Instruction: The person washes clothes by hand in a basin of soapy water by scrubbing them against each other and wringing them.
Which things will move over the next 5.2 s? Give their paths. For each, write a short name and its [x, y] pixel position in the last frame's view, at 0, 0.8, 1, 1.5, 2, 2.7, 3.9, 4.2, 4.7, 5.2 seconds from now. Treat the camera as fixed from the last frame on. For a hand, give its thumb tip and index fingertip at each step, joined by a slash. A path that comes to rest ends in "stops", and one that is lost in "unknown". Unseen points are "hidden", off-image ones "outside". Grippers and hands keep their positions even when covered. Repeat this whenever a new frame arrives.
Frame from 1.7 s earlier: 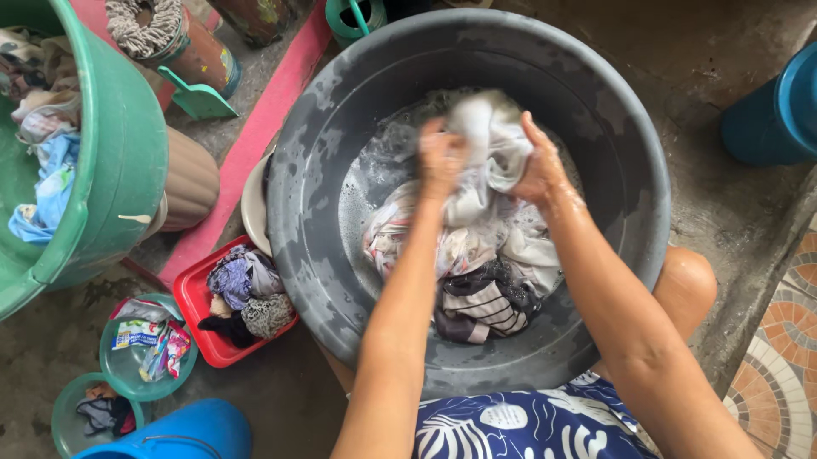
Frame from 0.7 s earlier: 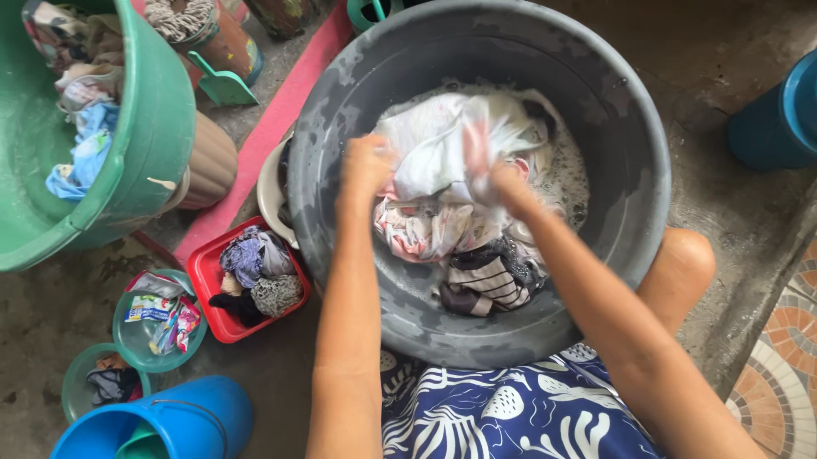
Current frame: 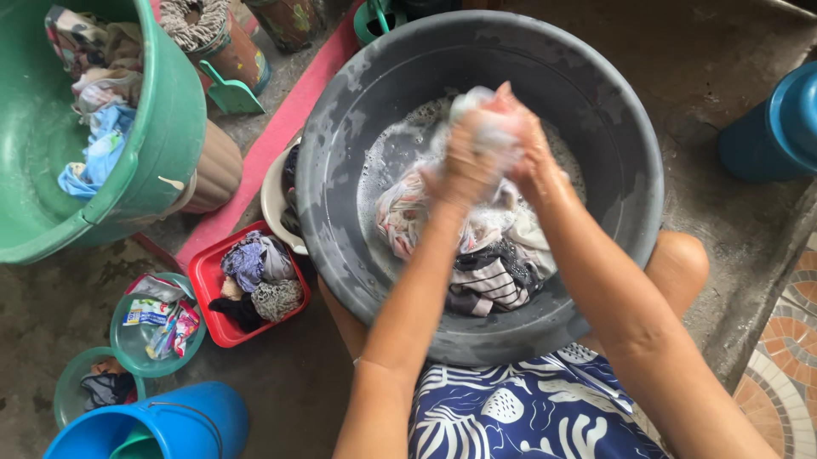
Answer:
white garment with pink trim: [483, 138] [485, 156] [501, 146] [489, 151] [523, 148] [484, 164] [477, 146] [472, 145] [473, 144] [490, 156]
left hand: [511, 127]/[510, 117] [481, 109]/[499, 107] [529, 128]/[525, 131] [467, 121]/[454, 107] [536, 163]/[529, 143] [475, 139]/[480, 124] [411, 119]/[396, 98] [476, 213]/[456, 148] [466, 134]/[466, 118] [544, 131]/[534, 137]
right hand: [513, 89]/[490, 101] [473, 126]/[470, 132] [506, 111]/[495, 115] [527, 105]/[503, 114] [517, 133]/[496, 133] [504, 137]/[486, 141] [554, 132]/[517, 163] [486, 161]/[485, 157] [504, 103]/[484, 121] [520, 122]/[503, 124]

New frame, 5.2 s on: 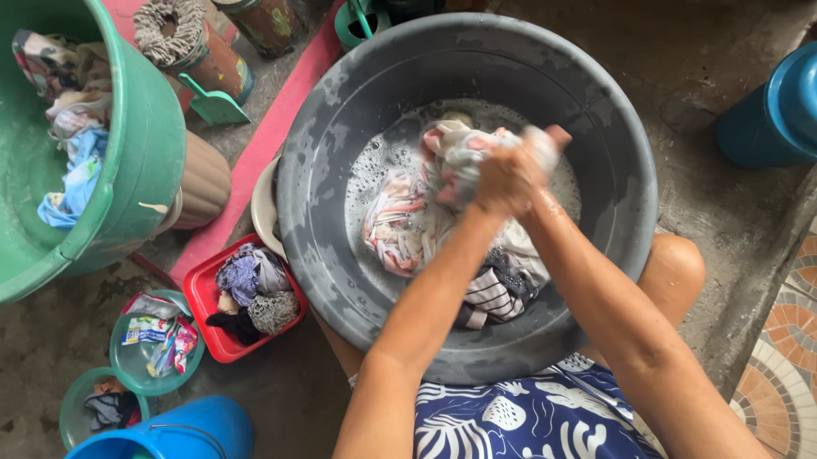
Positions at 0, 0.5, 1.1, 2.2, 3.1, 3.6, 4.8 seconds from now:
white garment with pink trim: [485, 159] [480, 156] [509, 167] [518, 161] [522, 173] [460, 196] [476, 164]
left hand: [540, 132]/[530, 138] [489, 167]/[466, 150] [513, 134]/[511, 131] [548, 133]/[545, 141] [536, 159]/[541, 143] [426, 183]/[404, 161] [484, 189]/[478, 150]
right hand: [514, 123]/[497, 125] [505, 138]/[491, 146] [505, 140]/[498, 142] [530, 138]/[516, 137] [516, 155]/[506, 155] [453, 266]/[426, 235] [489, 118]/[464, 121]

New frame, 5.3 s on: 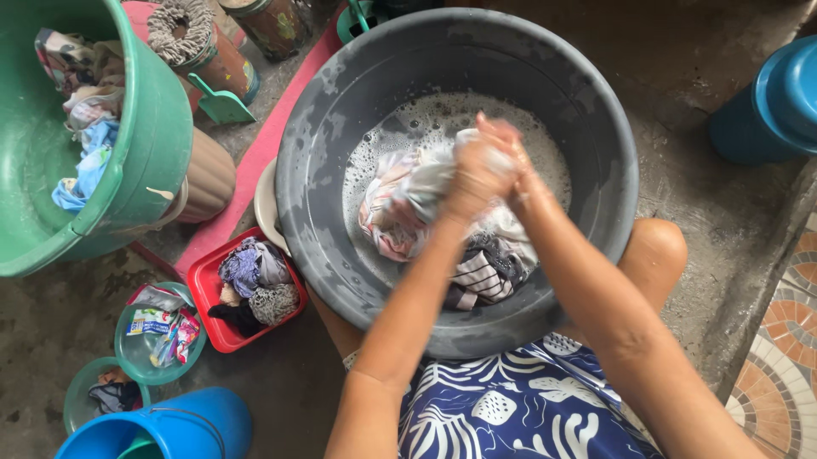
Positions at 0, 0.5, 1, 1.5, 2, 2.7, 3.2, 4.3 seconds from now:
white garment with pink trim: [453, 172] [465, 175] [445, 153] [456, 158] [426, 160] [450, 147] [429, 160] [465, 167]
left hand: [505, 156]/[503, 123] [504, 146]/[499, 142] [421, 127]/[428, 99] [499, 124]/[492, 130] [400, 123]/[395, 118] [476, 121]/[475, 112] [428, 124]/[424, 124] [494, 137]/[484, 131]
right hand: [491, 114]/[473, 115] [488, 129]/[477, 127] [480, 112]/[450, 124] [458, 122]/[447, 126] [464, 169]/[458, 161] [449, 136]/[448, 140] [438, 142]/[444, 127] [474, 135]/[460, 126]

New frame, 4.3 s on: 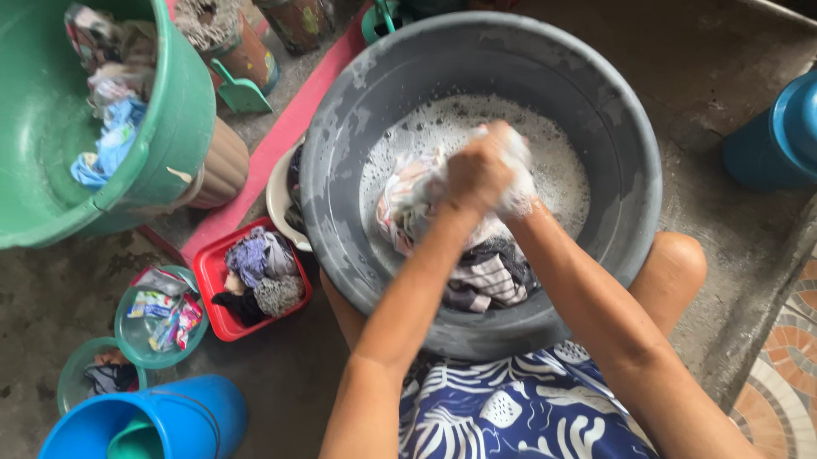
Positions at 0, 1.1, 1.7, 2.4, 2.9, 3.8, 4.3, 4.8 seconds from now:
white garment with pink trim: [485, 168] [459, 172] [451, 156] [462, 171] [432, 181] [433, 182] [495, 118] [472, 167]
left hand: [518, 141]/[508, 135] [477, 143]/[466, 144] [459, 143]/[458, 140] [486, 124]/[461, 126] [386, 125]/[395, 109] [409, 67]/[405, 90] [455, 174]/[447, 159] [503, 150]/[498, 146]
right hand: [496, 138]/[482, 128] [482, 133]/[474, 110] [498, 127]/[481, 130] [488, 143]/[473, 142] [506, 156]/[492, 162] [468, 173]/[477, 199] [566, 2]/[533, 26] [478, 139]/[471, 146]

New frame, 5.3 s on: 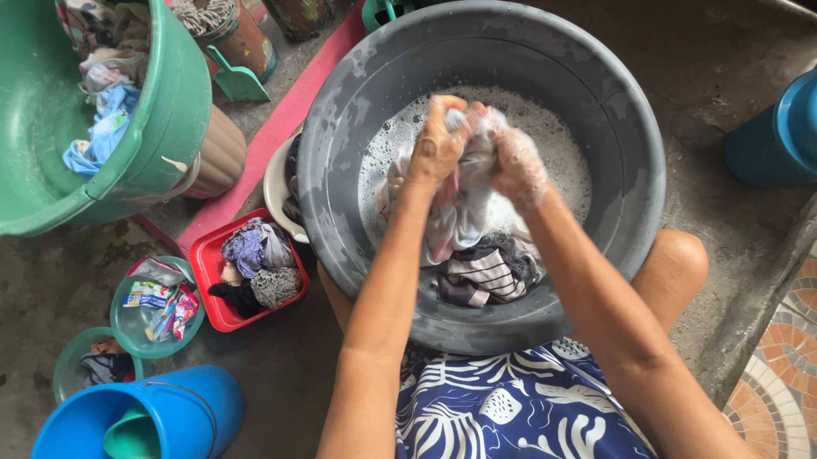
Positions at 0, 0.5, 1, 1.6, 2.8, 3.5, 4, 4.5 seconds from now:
white garment with pink trim: [467, 172] [434, 151] [476, 158] [476, 148] [480, 173] [481, 159] [487, 167] [464, 153]
left hand: [475, 113]/[463, 107] [397, 108]/[397, 90] [509, 133]/[507, 125] [487, 97]/[479, 96] [499, 103]/[472, 93] [473, 123]/[476, 118] [541, 124]/[528, 129] [482, 93]/[461, 75]
right hand: [491, 111]/[479, 118] [518, 153]/[500, 158] [495, 134]/[477, 136] [502, 148]/[484, 123] [528, 122]/[495, 124] [545, 94]/[501, 105] [505, 114]/[497, 119] [481, 175]/[482, 158]

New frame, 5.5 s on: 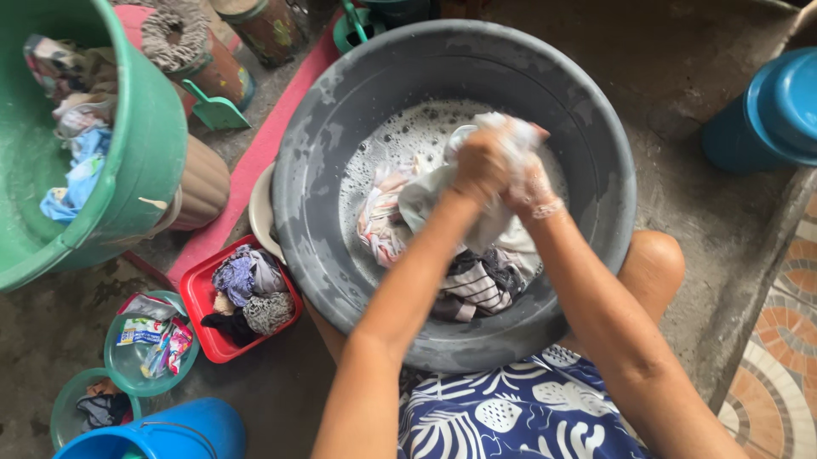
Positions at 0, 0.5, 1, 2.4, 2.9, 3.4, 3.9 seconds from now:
white garment with pink trim: [483, 179] [464, 155] [484, 155] [469, 161] [514, 189] [501, 181] [476, 199]
left hand: [511, 138]/[505, 132] [456, 151]/[442, 160] [539, 145]/[525, 138] [430, 153]/[433, 155] [507, 166]/[511, 157] [520, 138]/[523, 131] [467, 165]/[462, 160]
right hand: [512, 145]/[505, 148] [505, 150]/[496, 151] [502, 160]/[493, 158] [483, 191]/[481, 183] [518, 128]/[509, 124] [508, 128]/[501, 124] [476, 151]/[487, 132]

